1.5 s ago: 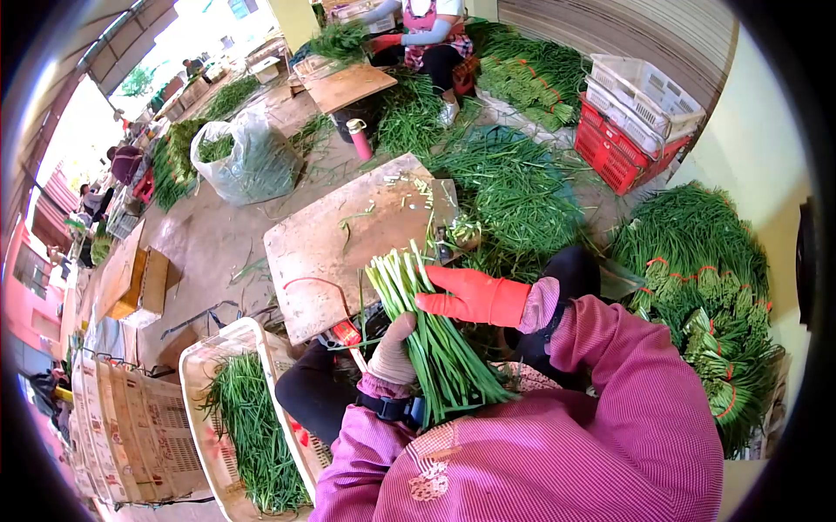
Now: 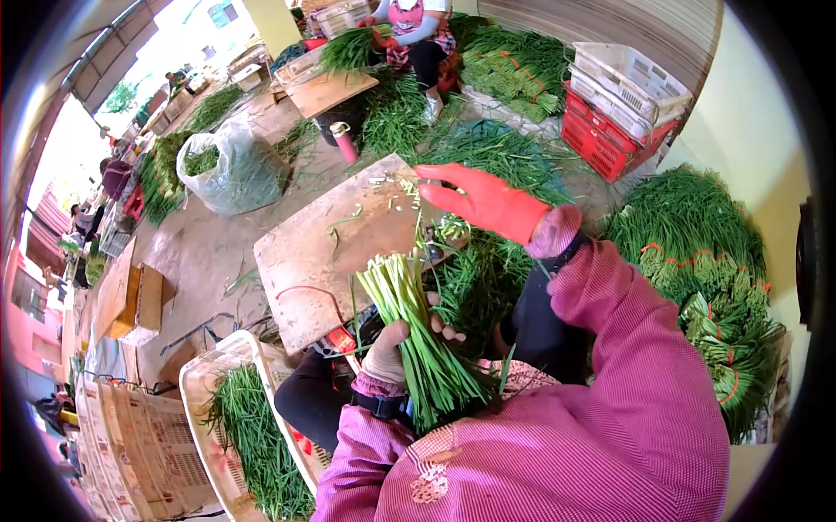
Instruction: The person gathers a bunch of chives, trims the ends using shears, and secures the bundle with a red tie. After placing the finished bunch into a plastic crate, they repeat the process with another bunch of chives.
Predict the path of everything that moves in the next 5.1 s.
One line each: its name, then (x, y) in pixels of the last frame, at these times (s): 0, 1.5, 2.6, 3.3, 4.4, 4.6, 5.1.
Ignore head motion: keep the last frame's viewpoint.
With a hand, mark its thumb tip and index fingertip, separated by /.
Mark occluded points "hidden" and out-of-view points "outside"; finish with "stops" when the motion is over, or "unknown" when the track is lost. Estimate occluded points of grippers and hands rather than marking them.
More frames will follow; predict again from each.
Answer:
bunch of chives: (421, 339) (313, 303) (323, 292) (326, 289) (324, 286) (301, 297) (180, 355)
left hand: (402, 322)/(436, 294) (218, 314)/(230, 301) (232, 308)/(247, 293) (240, 310)/(258, 293) (240, 297)/(258, 285) (208, 309)/(224, 295) (135, 332)/(145, 324)
right hand: (433, 193)/(431, 170) (480, 217)/(483, 234) (378, 299)/(381, 304) (365, 312)/(381, 331) (360, 289)/(379, 304) (402, 335)/(420, 337) (351, 283)/(339, 276)

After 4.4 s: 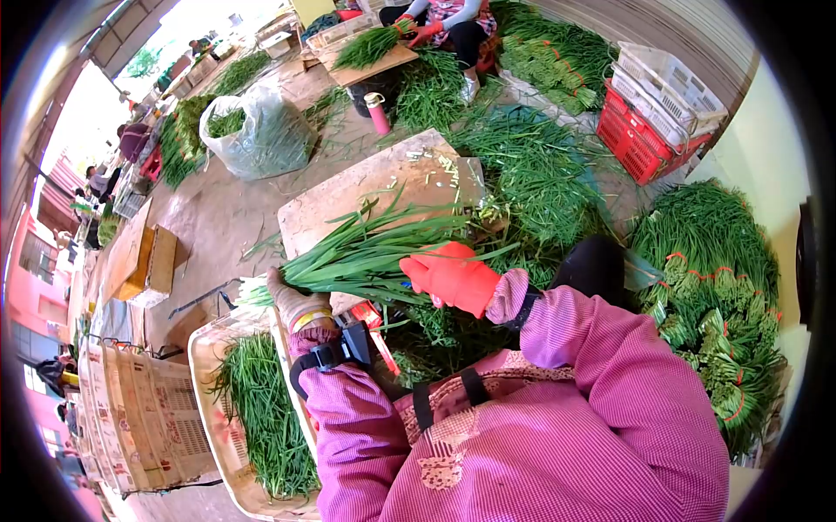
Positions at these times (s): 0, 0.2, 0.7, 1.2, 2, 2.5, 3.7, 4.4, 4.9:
bunch of chives: (353, 258) (328, 268) (194, 324) (199, 329) (273, 241) (350, 249) (351, 252) (343, 251) (343, 251)
red tie strip: hidden hidden (340, 260) (340, 260) (376, 209) (394, 201) (376, 212) stops
left hand: (265, 264)/(285, 252) (230, 275)/(247, 261) (147, 298)/(158, 290) (161, 291)/(170, 285) (301, 202)/(293, 176) (400, 217)/(388, 200) (402, 229)/(374, 189) (244, 450)/(233, 448) (275, 368)/(241, 360)
right hand: (404, 265)/(421, 282) (440, 317)/(457, 320) (384, 257)/(371, 248) (387, 290)/(423, 299) (389, 240)/(393, 258) (405, 251)/(407, 270) (417, 239)/(439, 266) (382, 290)/(391, 293) (367, 300)/(374, 306)

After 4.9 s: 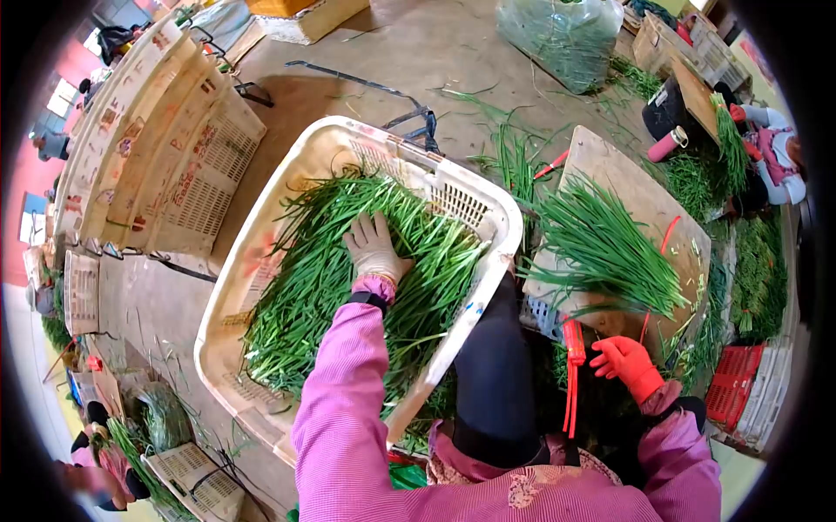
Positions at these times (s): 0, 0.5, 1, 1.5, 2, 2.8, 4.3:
bunch of chives: hidden (387, 237) (388, 229) (396, 243) (396, 222) (369, 224) (490, 358)
left hand: (407, 259)/(374, 209) (404, 259)/(373, 219) (388, 252)/(366, 223) (412, 275)/(379, 229) (409, 220)/(374, 195) (375, 237)/(349, 220) (423, 383)/(490, 361)
right hand: (605, 340)/(596, 345) (596, 332)/(586, 338) (614, 327)/(605, 330) (613, 323)/(604, 327) (616, 328)/(606, 330) (607, 300)/(597, 299) (506, 456)/(511, 462)

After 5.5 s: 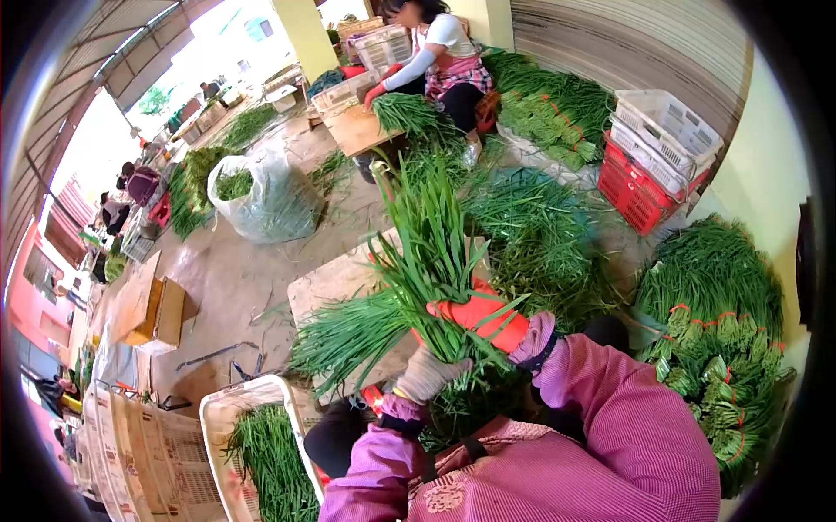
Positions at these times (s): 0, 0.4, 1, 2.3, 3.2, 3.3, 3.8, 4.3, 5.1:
bunch of chives: (438, 274) (439, 268) (470, 279) (461, 391) (444, 393) (446, 393) (443, 406) (445, 416) (430, 404)
left hand: (471, 361)/(459, 334) (443, 270)/(450, 256) (453, 345)/(484, 348) (464, 447)/(469, 418) (429, 434)/(401, 394) (431, 433)/(403, 393) (410, 429)/(400, 393) (396, 423)/(410, 401) (383, 408)/(394, 387)
right hand: (434, 303)/(431, 288) (428, 278)/(423, 243) (458, 263)/(462, 240) (532, 300)/(525, 304) (563, 312)/(560, 309) (540, 345)/(537, 338) (552, 312)/(544, 315) (519, 366)/(516, 385) (555, 359)/(548, 373)

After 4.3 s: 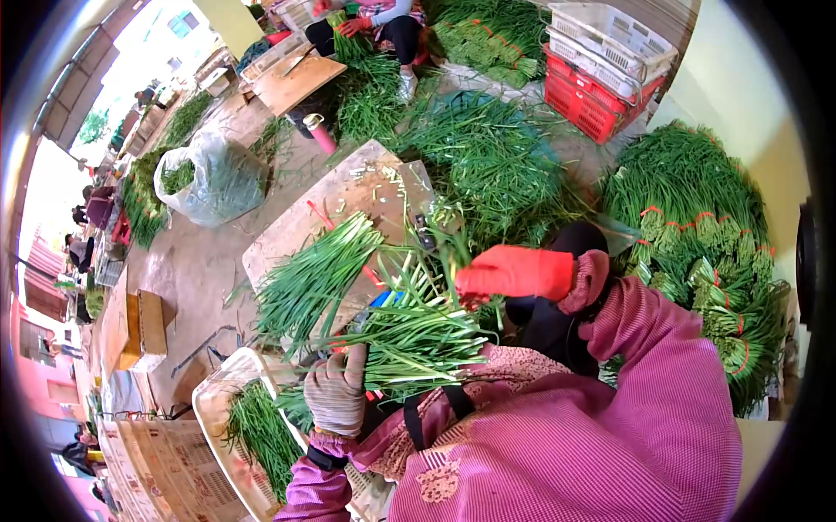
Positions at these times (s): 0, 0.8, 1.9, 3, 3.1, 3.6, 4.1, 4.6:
bunch of chives: (398, 350) (383, 339) (385, 338) (386, 339) (384, 339) (384, 338) (394, 336) (399, 337)
left hand: (350, 366)/(356, 338) (336, 352)/(340, 327) (343, 360)/(337, 327) (353, 364)/(338, 328) (352, 365)/(335, 329) (356, 367)/(334, 328) (363, 374)/(342, 332) (389, 377)/(356, 332)
right hand: (456, 277)/(464, 301) (493, 261)/(493, 281) (471, 239)/(467, 244) (450, 250)/(449, 258) (464, 244)/(472, 246) (472, 232)/(466, 240) (454, 249)/(463, 253) (423, 330)/(439, 335)

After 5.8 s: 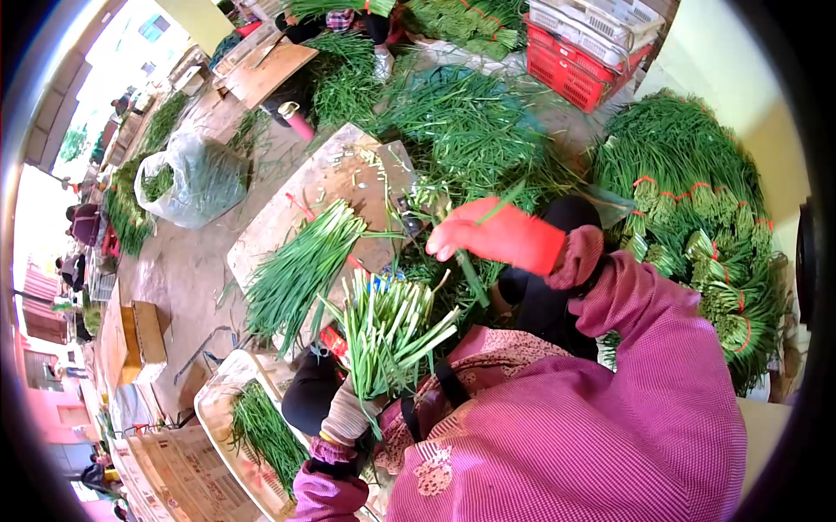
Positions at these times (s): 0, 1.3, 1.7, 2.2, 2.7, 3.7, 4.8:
bunch of chives: (385, 346) (403, 357) (407, 356) (406, 354) (410, 352) (404, 354) (385, 360)
left hand: (389, 390)/(383, 363) (398, 389)/(410, 369) (419, 389)/(424, 365) (421, 392)/(427, 372) (416, 388)/(421, 367) (415, 395)/(422, 372) (388, 415)/(413, 390)
right hand: (442, 236)/(435, 244) (474, 232)/(478, 227) (419, 330)/(424, 295) (426, 297)/(422, 300) (427, 297)/(424, 298) (435, 301)/(448, 288) (457, 250)/(470, 247)

